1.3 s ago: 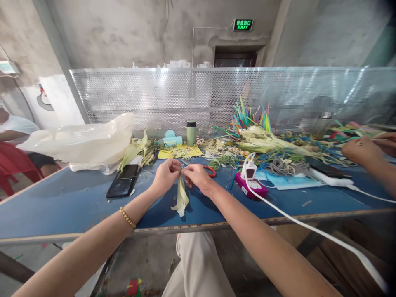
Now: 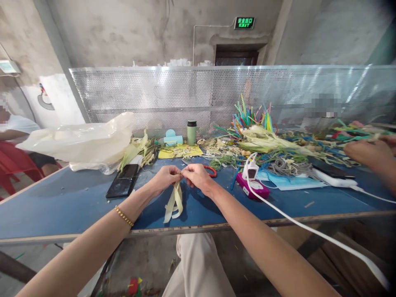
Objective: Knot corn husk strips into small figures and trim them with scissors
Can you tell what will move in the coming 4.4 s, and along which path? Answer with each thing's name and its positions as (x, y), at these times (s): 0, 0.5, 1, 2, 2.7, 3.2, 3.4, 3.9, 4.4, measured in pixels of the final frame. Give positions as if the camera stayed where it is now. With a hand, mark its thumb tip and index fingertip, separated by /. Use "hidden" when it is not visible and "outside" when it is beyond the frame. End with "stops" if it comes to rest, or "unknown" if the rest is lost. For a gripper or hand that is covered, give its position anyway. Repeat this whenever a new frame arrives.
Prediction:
pale green corn husk figure: (177, 194) (179, 193) (177, 188) (182, 193) (182, 190) (159, 185) (155, 179) (156, 179) (158, 174)
scissors with red and yellow handles: (210, 171) (210, 171) (210, 171) (210, 171) (210, 171) (210, 171) (196, 170) (194, 170) (196, 164)
left hand: (183, 178)/(181, 178) (179, 173)/(181, 180) (173, 173)/(173, 178) (182, 171)/(179, 175) (188, 175)/(187, 180) (175, 162)/(169, 167) (170, 158)/(164, 162) (168, 156)/(165, 158) (172, 155)/(170, 155)
right hand: (182, 174)/(183, 177) (183, 173)/(186, 177) (187, 168)/(190, 173) (184, 161)/(190, 169) (187, 159)/(190, 167) (190, 162)/(192, 167) (201, 162)/(201, 166) (196, 171)/(197, 167) (197, 166)/(197, 163)

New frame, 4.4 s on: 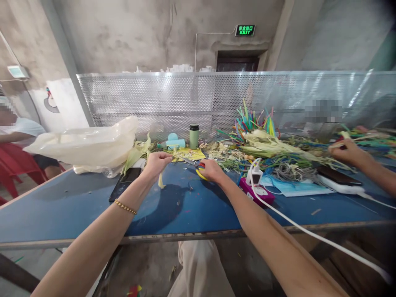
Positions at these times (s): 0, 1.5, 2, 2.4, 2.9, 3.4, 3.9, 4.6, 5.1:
pale green corn husk figure: (161, 178) (166, 179) (167, 178) (168, 175) (170, 175) (170, 177) stops
scissors with red and yellow handles: (199, 168) (190, 178) (190, 180) (200, 178) (205, 176) (198, 176) (199, 175) stops
thin green string: hidden hidden hidden (181, 178) (188, 179) (185, 186) stops
right hand: (199, 170)/(200, 167) (183, 167)/(178, 174) (183, 169)/(179, 175) (190, 171)/(192, 178) (203, 178)/(204, 172) (200, 181)/(200, 173) (203, 181)/(201, 173) (201, 178)/(199, 170) (201, 179)/(199, 170)

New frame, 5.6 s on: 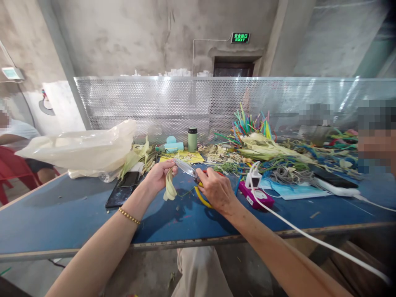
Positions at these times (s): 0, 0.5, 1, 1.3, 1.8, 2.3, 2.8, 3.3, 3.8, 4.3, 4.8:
pale green corn husk figure: (170, 183) (169, 183) (169, 186) (166, 186) (164, 187) (162, 170) (157, 174) (156, 174) (156, 176) (163, 178) (162, 180)
scissors with red and yellow handles: (197, 177) (209, 166) (211, 161) (214, 162) (200, 176) (204, 176) (194, 179) (199, 183) (196, 175) (203, 188) (206, 182)
thin green string: (185, 195) (189, 191) (189, 191) (189, 191) (189, 191) (189, 191) (189, 191) (182, 188) (185, 181) (190, 177) (190, 177)
left hand: (175, 165)/(173, 162) (174, 165)/(173, 161) (177, 169)/(178, 166) (175, 164)/(175, 164) (177, 163)/(178, 165) (166, 153)/(169, 156) (158, 149)/(159, 154) (159, 150)/(160, 154) (160, 151)/(161, 155) (166, 159)/(171, 158) (167, 159)/(172, 159)
right hand: (200, 183)/(198, 174) (203, 167)/(205, 168) (202, 160)/(207, 163) (206, 158)/(208, 160) (195, 182)/(194, 179) (200, 184)/(198, 178) (198, 181)/(194, 175) (201, 181)/(196, 177) (197, 176)/(193, 171) (205, 190)/(198, 185) (213, 185)/(202, 180)

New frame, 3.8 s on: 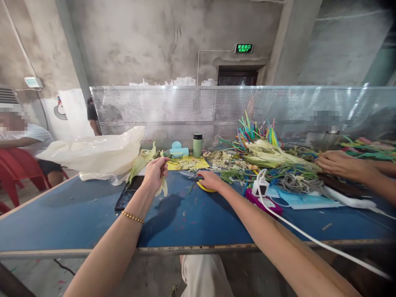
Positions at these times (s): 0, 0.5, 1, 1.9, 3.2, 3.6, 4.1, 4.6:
pale green corn husk figure: (163, 181) (170, 183) (169, 185) (176, 187) (187, 185) (186, 185) (188, 184) (188, 182)
scissors with red and yellow handles: (202, 181) (209, 195) (212, 189) (232, 186) stops
left hand: (168, 157)/(169, 161) (173, 164)/(178, 164) (175, 164)/(179, 165) (186, 169)/(188, 169) (194, 176)/(190, 181) (192, 174)/(188, 181) (192, 178)/(190, 179) (190, 176)/(186, 179)
right hand: (203, 182)/(199, 177) (211, 197)/(204, 191) (219, 191)/(208, 186) (200, 169)/(202, 173) (190, 167)/(195, 171) (188, 170)/(192, 173) (193, 172)/(192, 172) (193, 166)/(195, 171)

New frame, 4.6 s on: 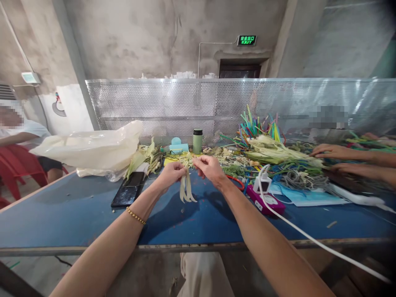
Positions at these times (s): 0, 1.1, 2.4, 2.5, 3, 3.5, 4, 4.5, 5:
pale green corn husk figure: (186, 178) (193, 169) (193, 168) (193, 168) (187, 165) (189, 174) (194, 174) (194, 179) (199, 179)
left hand: (189, 172)/(185, 175) (192, 176)/(188, 180) (184, 173)/(187, 179) (186, 176)/(188, 180) (190, 163)/(185, 174) (191, 171)/(188, 176) (187, 171)/(189, 170) (186, 174)/(189, 174) (189, 183)/(188, 186)
right hand: (191, 162)/(194, 167) (196, 159)/(197, 162) (197, 162)/(197, 166) (198, 161)/(197, 163) (190, 169)/(189, 171) (192, 167)/(184, 166) (201, 163)/(195, 160) (191, 167)/(193, 173) (192, 166)/(198, 171)

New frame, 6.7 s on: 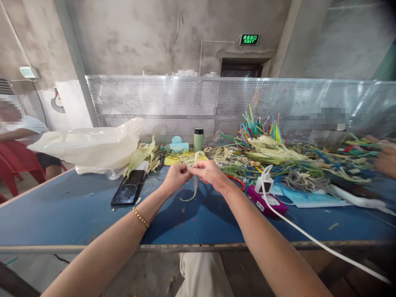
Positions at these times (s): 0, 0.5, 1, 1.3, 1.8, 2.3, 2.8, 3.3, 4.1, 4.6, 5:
pale green corn husk figure: (195, 177) (195, 174) (195, 172) (196, 183) (194, 173) (197, 175) (196, 173) (199, 178) (190, 173) (194, 174) (185, 176)
left hand: (191, 174)/(188, 178) (191, 174)/(191, 176) (190, 174)/(189, 176) (192, 177)/(189, 179) (197, 173)/(195, 174) (195, 173)/(195, 172) (191, 176)/(193, 175) (201, 180)/(199, 179) (194, 170)/(191, 171) (193, 171)/(190, 172) (191, 170)/(187, 169)
right hand: (188, 170)/(194, 173) (195, 164)/(200, 163) unknown

